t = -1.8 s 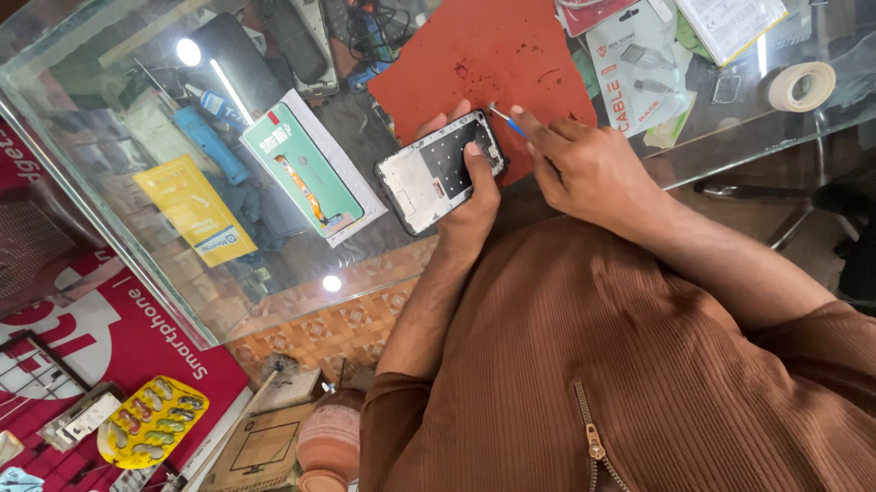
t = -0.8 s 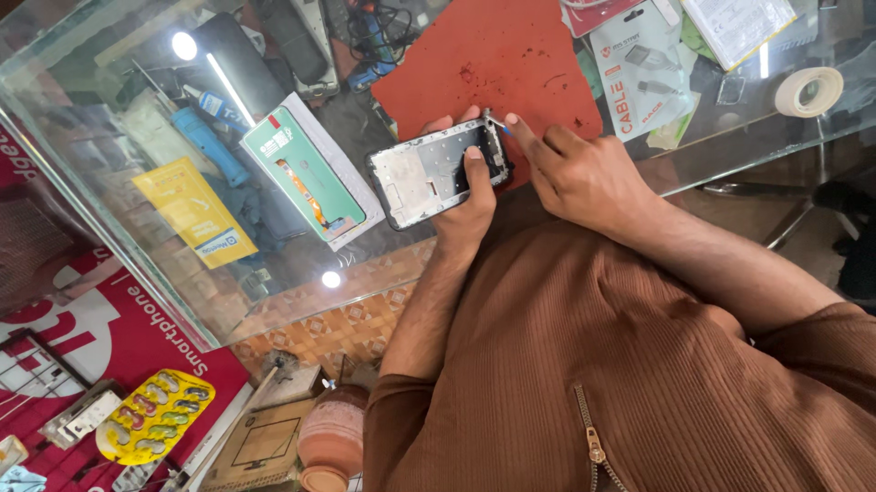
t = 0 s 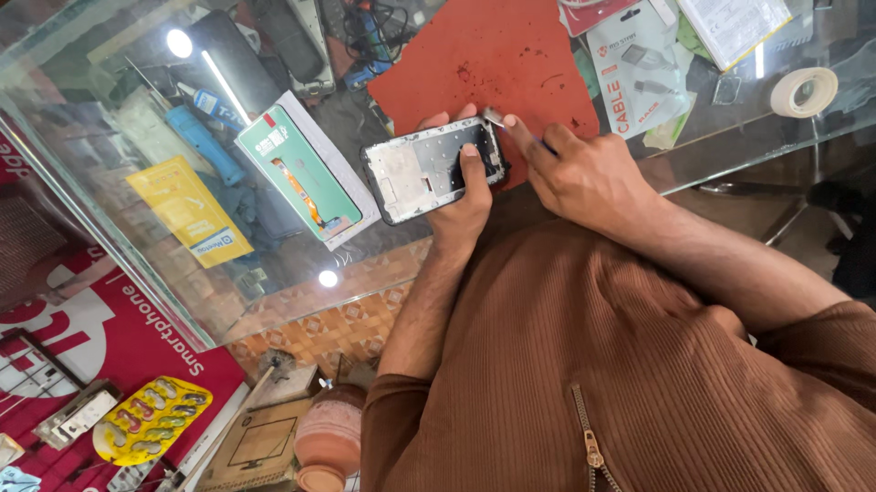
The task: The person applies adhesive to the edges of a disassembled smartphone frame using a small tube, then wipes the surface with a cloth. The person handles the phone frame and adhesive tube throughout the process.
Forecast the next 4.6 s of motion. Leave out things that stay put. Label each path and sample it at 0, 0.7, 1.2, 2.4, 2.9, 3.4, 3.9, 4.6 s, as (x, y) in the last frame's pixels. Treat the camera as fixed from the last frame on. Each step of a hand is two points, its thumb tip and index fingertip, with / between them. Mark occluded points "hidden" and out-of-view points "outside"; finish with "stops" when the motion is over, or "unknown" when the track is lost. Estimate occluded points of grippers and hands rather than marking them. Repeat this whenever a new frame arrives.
disassembled smartphone frame: (434, 169) (433, 168) (425, 162) (435, 174) (390, 173) (444, 150) (445, 124) (488, 141)
blue-handled craft knife: (527, 137) (546, 158) (547, 143) (524, 159) (584, 71) (625, 73) stops
tiny black phone component: (501, 166) (501, 166) (501, 166) (501, 166) (501, 166) (500, 158) (553, 104) (549, 82)
left hand: (470, 149)/(444, 120) (467, 144)/(440, 117) (462, 142)/(439, 112) (470, 150)/(446, 121) (423, 147)/(388, 116) (423, 126)/(430, 86) (405, 128)/(378, 87) (492, 83)/(468, 45)
right hand: (533, 169)/(516, 120) (533, 177)/(514, 128) (530, 154)/(510, 116) (546, 187)/(522, 145) (570, 124)/(570, 79) (507, 176)/(516, 161) (563, 105)/(564, 95) (560, 87)/(563, 71)

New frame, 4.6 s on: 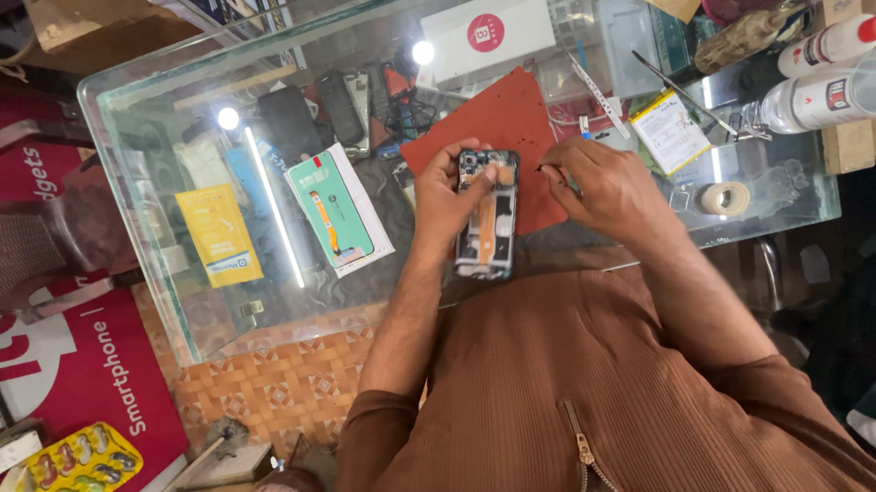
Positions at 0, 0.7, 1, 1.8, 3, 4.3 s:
disassembled smartphone frame: (486, 213) (502, 231) (507, 232) (520, 238) (513, 228) (442, 230)
left hand: (495, 168)/(479, 139) (529, 193)/(510, 182) (519, 184)/(505, 176) (538, 208)/(514, 197) (525, 197)/(503, 189) (425, 195)/(432, 162)
right hand: (547, 174)/(550, 163) (567, 193)/(556, 179) (562, 158)/(554, 147) (555, 196)/(553, 180) (546, 194)/(544, 181) (682, 174)/(658, 180)

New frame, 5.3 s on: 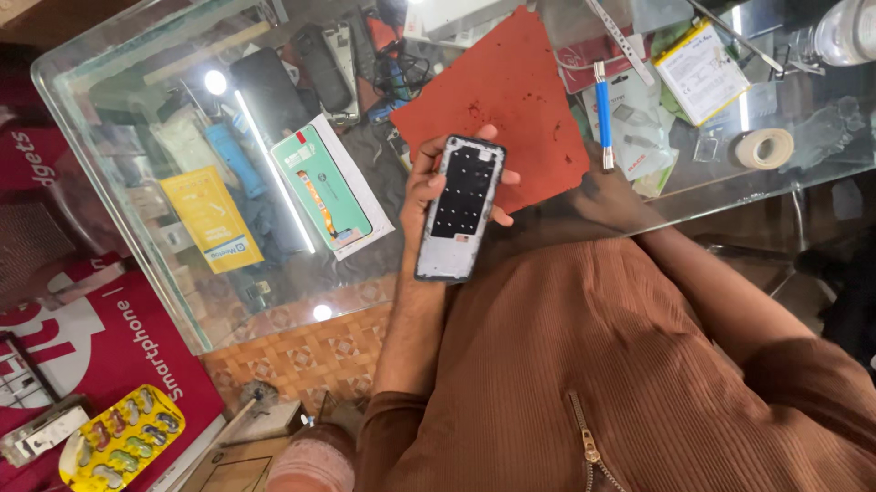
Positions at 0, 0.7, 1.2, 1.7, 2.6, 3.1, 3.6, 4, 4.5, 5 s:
disassembled smartphone frame: (460, 209) (501, 225) (512, 234) (512, 239) (461, 203) (465, 194) (467, 198) (464, 197) (473, 193) (476, 188)
yellow cloth: hidden (615, 247) (531, 183) (545, 177) (647, 179) (687, 163) (661, 168) (765, 78) (792, 84) (792, 84)
metal tweezers: (621, 41) (621, 41) (621, 41) (621, 41) (621, 41) hidden hidden hidden (638, 166) (533, 169)
left hand: (441, 180)/(454, 135) (487, 198)/(499, 154) (508, 200)/(517, 162) (516, 208)/(527, 174) (454, 151)/(477, 127) (462, 145)/(475, 123) (463, 149)/(476, 128) (460, 146)/(474, 125) (470, 148)/(479, 121) (411, 160)/(484, 128)
right hand: (553, 185)/(547, 156) (621, 228)/(645, 218) (545, 203)/(532, 183) (553, 194)/(547, 179) (621, 141)/(637, 140) (615, 11)/outside (657, 187)/(684, 151) (810, 77)/(805, 57) (608, 113)/(621, 104) (497, 171)/(503, 131)

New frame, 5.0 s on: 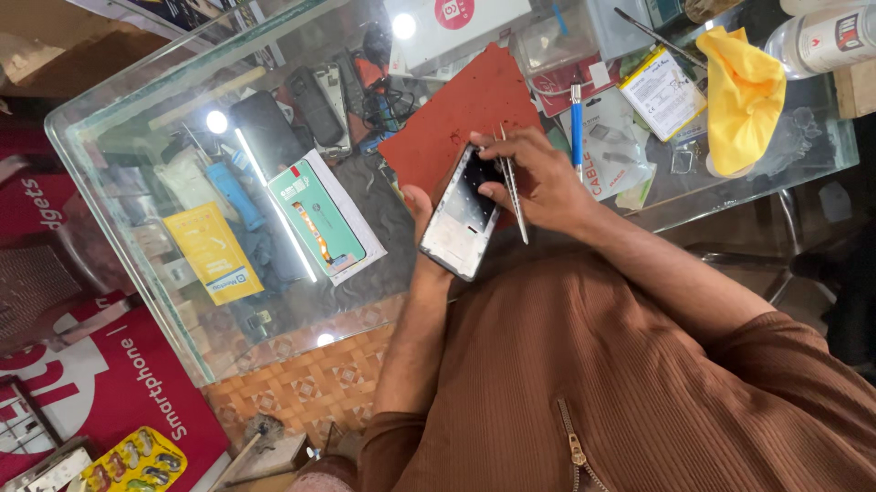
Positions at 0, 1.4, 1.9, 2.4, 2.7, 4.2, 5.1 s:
metal tweezers: (513, 189) hidden (639, 84) (635, 76) (661, 129) (541, 186) (534, 180)
left hand: (402, 186)/(471, 152) (518, 218)/(458, 163) (518, 216)/(459, 163) (526, 215)/(465, 168) (498, 210)/(449, 160) (517, 201)/(466, 166) (517, 201)/(465, 164)

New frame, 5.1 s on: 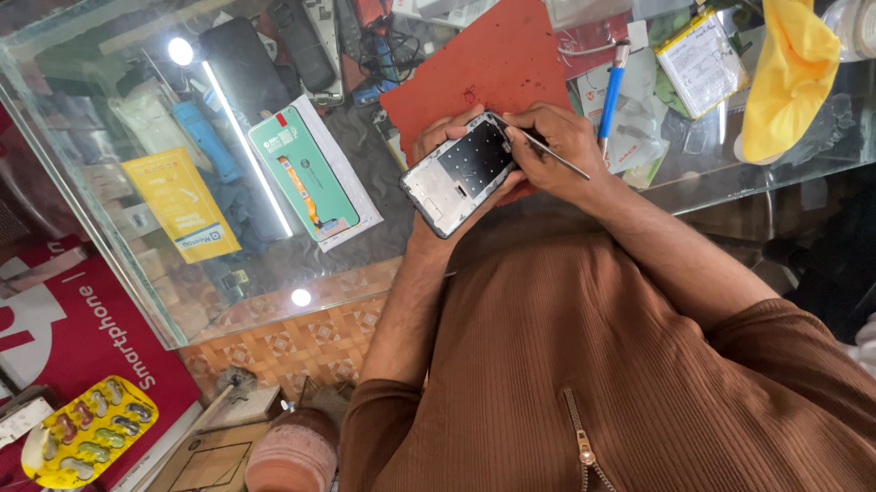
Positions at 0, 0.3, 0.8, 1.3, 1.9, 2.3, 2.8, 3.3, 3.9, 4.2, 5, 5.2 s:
disassembled smartphone frame: (461, 175) (459, 175) (458, 176) (458, 176) (458, 177) (458, 175) (458, 174) (458, 173) (458, 175) (459, 176) (457, 156) (442, 125)
metal tweezers: (547, 150) (547, 153) (546, 153) (545, 154) (547, 156) (548, 153) (548, 152) (554, 150) (582, 180) (577, 184) (656, 29) (644, 53)
left hand: (523, 172)/(472, 126) (520, 173)/(468, 130) (518, 173)/(466, 133) (517, 173)/(464, 132) (517, 172)/(465, 132) (516, 174)/(459, 121) (515, 175)/(461, 125) (518, 173)/(463, 124) (524, 177)/(467, 124) (523, 177)/(469, 125) (522, 162)/(466, 102) (511, 133)/(452, 72)
right hand: (507, 132)/(509, 119) (506, 134)/(508, 120) (506, 134)/(508, 120) (504, 137)/(506, 123) (511, 138)/(519, 129) (508, 133)/(514, 123) (509, 133)/(512, 122) (517, 136)/(524, 133) (538, 160)/(548, 159) (535, 161)/(548, 162) (669, 73)/(644, 46) (632, 84)/(613, 59)

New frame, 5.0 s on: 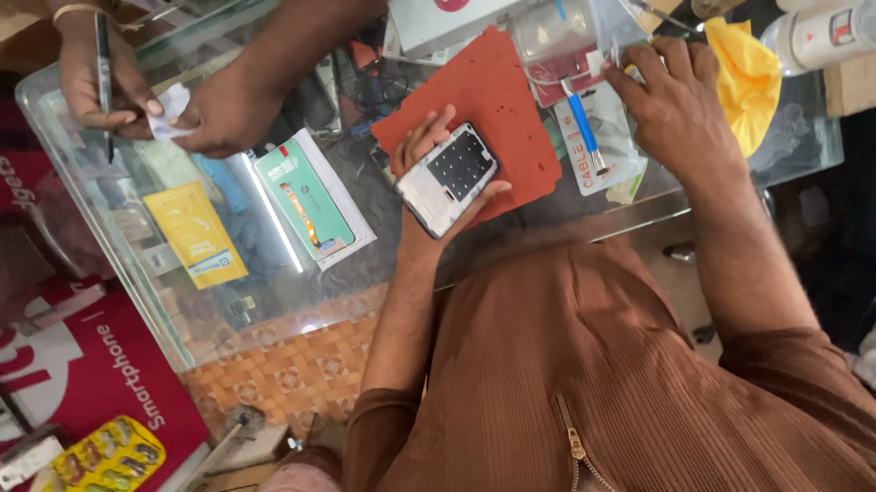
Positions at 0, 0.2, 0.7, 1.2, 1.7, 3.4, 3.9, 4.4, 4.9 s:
disassembled smartphone frame: (446, 179) (432, 152) (456, 167) (482, 165) (483, 105) (480, 175) stops
metal tweezers: (615, 57) (606, 79) (608, 89) (610, 99) stops
left hand: (508, 183)/(452, 130) (497, 157)/(438, 105) (511, 164)/(451, 122) (525, 169)/(471, 134) (349, 199)/(308, 180) (465, 137)/(458, 127) (473, 138)/(465, 132) (467, 139)/(436, 117) (499, 183)/(494, 148)
right hand: (639, 97)/(612, 74) (605, 108)/(586, 87) (510, 130)/(508, 67) (504, 108)/(490, 95) (497, 47)/(484, 33) unknown

